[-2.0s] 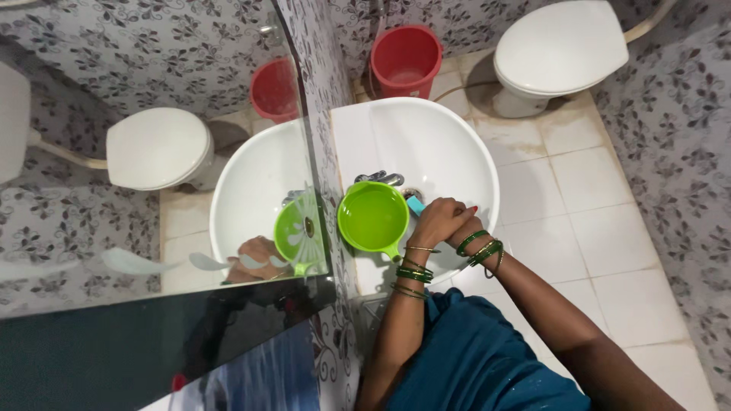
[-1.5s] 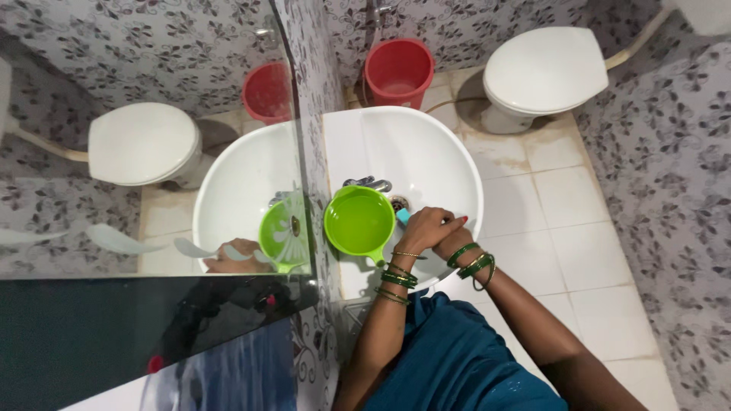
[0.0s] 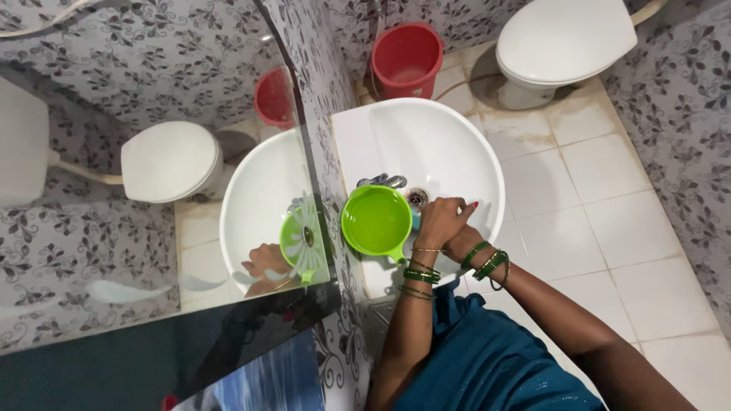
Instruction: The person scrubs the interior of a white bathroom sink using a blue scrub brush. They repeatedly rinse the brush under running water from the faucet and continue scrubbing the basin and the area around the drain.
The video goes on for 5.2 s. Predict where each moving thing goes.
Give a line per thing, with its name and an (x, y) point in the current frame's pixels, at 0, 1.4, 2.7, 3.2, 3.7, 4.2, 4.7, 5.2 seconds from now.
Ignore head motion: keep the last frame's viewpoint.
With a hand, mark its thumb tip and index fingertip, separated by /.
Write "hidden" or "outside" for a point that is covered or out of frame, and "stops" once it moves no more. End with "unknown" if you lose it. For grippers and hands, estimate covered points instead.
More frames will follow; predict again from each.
blue scrub brush: (417, 223) (417, 201) (415, 208) (407, 196) (410, 196) (415, 218) (412, 208) (424, 195)
left hand: (474, 207)/(464, 212) (465, 205)/(454, 211) (467, 203)/(458, 208) (462, 203)/(449, 204) (461, 202)/(449, 205) (469, 213)/(461, 210) (471, 208)/(459, 216) (483, 202)/(476, 204)
right hand: (436, 244)/(436, 234) (430, 237)/(435, 230) (437, 242)/(437, 236) (420, 222)/(422, 222) (423, 227)/(425, 221) (423, 240)/(424, 233) (427, 237)/(425, 230) (448, 214)/(450, 197)

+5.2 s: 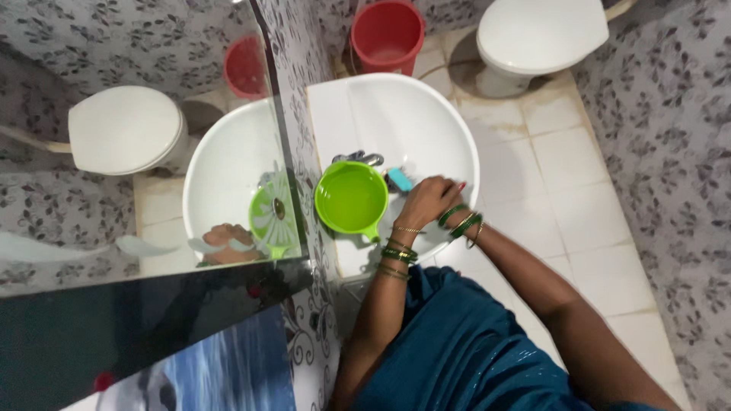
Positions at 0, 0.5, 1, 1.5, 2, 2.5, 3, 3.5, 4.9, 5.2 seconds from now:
blue scrub brush: (403, 183) (418, 171) (411, 205) (433, 211) (447, 229) (416, 197) (391, 172) (387, 152) (392, 158) (432, 126)
left hand: (460, 188)/(453, 190) (468, 196)/(464, 188) (471, 185)/(472, 179) (506, 200)/(508, 193) (487, 194)/(505, 190) (470, 180)/(472, 197) (456, 176)/(440, 185) (454, 170)/(444, 177) (452, 165)/(450, 150) (480, 189)/(480, 164)
right hand: (426, 202)/(428, 186) (433, 203)/(433, 191) (443, 196)/(447, 189) (470, 216)/(479, 212) (462, 220)/(471, 218) (436, 219)/(440, 218) (402, 195)/(401, 191) (407, 186)/(406, 172) (420, 173)/(416, 159) (445, 155)/(449, 138)

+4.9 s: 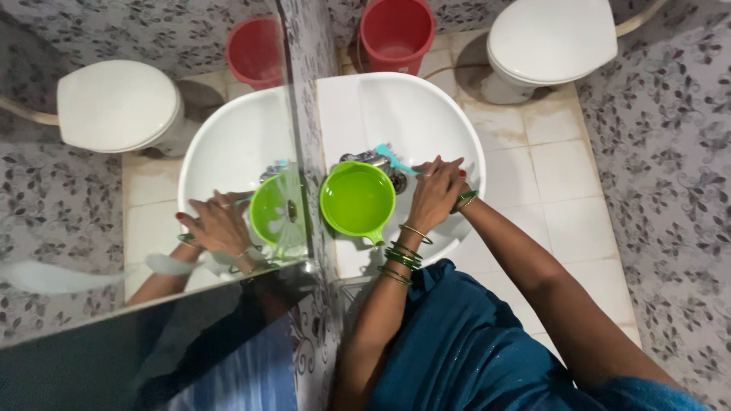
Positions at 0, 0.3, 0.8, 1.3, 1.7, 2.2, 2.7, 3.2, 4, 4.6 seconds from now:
blue scrub brush: (395, 162) (441, 134) (432, 134) (395, 136) (399, 171) (397, 135) (424, 136) (393, 122) (444, 124) (426, 190)
left hand: (462, 179)/(461, 162) (491, 209)/(493, 183) (489, 208)/(480, 179) (471, 175)/(458, 155) (463, 179)/(461, 174) (473, 188)/(461, 175) (472, 184)/(472, 159) (470, 184)/(461, 168) (499, 216)/(494, 169) (498, 210)/(485, 174)
right hand: (423, 180)/(419, 165) (452, 166)/(458, 148) (444, 172)/(445, 151) (415, 162)/(412, 143) (419, 179)/(422, 161) (422, 164)/(413, 143) (439, 163)/(436, 141) (419, 155)/(410, 136) (462, 159)/(460, 133) (460, 199)/(462, 188)

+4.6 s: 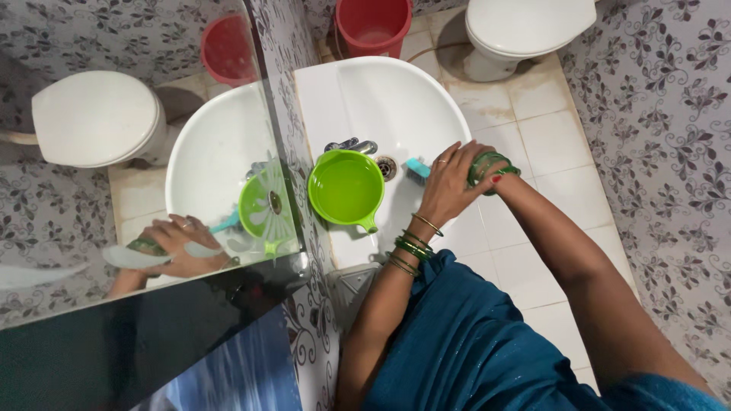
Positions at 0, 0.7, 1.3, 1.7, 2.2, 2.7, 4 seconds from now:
blue scrub brush: (423, 170) (399, 212) (417, 175) (400, 209) (392, 173) (388, 151) (390, 121)
left hand: (495, 181)/(480, 145) (497, 183)/(489, 163) (498, 193)/(489, 159) (499, 205)/(484, 177) (484, 187)/(451, 194) (480, 161)/(455, 166) (482, 141)/(463, 129)
right hand: (458, 177)/(458, 165) (453, 183)/(454, 179) (468, 194)/(475, 184) (447, 205)/(450, 195) (416, 204)/(409, 178) (418, 175)/(410, 151) (414, 128)/(409, 103)

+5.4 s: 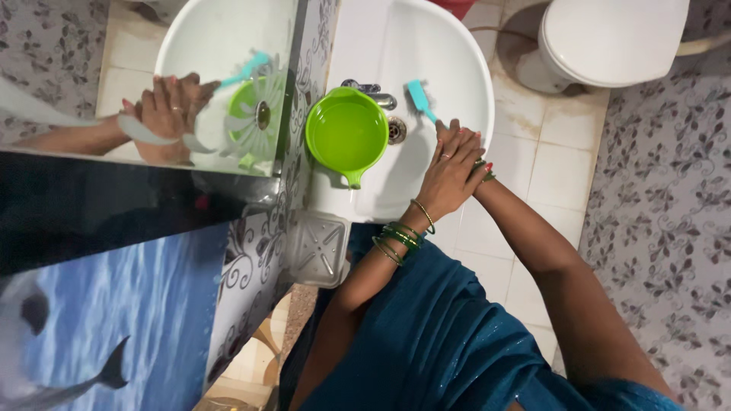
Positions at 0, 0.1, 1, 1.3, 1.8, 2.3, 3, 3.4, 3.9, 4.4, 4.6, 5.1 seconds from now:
blue scrub brush: (426, 110) (426, 89) (405, 190) (446, 183) (446, 179) (384, 194) (411, 60) (401, 99) (383, 177) (377, 209) (378, 202) (391, 155)
left hand: (486, 169)/(482, 149) (487, 153)/(484, 133) (523, 195)/(500, 183) (541, 219)/(540, 188) (524, 235)/(522, 205) (480, 193)/(460, 191) (469, 138)/(465, 126) (463, 145)/(455, 140) (467, 192)/(449, 184) (483, 241)/(454, 225) (465, 215)/(444, 207) (455, 153)/(444, 155)
right hand: (440, 146)/(436, 125) (443, 130)/(438, 109) (479, 182)/(474, 166) (490, 192)/(485, 175) (469, 202)/(461, 185) (432, 189)/(425, 172) (419, 102)/(422, 81) (415, 129)/(413, 109) (409, 192)/(403, 176) (436, 207)/(438, 193) (421, 200)/(420, 187) (411, 158)/(408, 149)

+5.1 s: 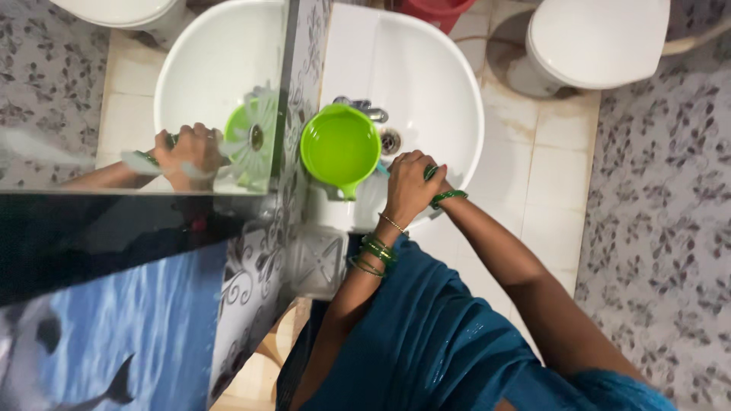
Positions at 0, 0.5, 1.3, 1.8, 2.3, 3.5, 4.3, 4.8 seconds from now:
blue scrub brush: (383, 169) (392, 70) (378, 194) (384, 217) (421, 135) (441, 189) (414, 217) (430, 104)
left hand: (442, 169)/(432, 170) (455, 148)/(447, 144) (465, 213)/(444, 218) (494, 247)/(479, 222) (480, 162)/(478, 150) (522, 228)/(525, 191) (498, 248)/(490, 228) (484, 135)/(484, 116)
right hand: (402, 171)/(399, 162) (398, 111)/(403, 88) (399, 205)/(405, 191) (444, 205)/(447, 189) (446, 153)/(447, 137) (473, 210)/(467, 192) (463, 213)/(462, 200) (457, 127)/(456, 116)

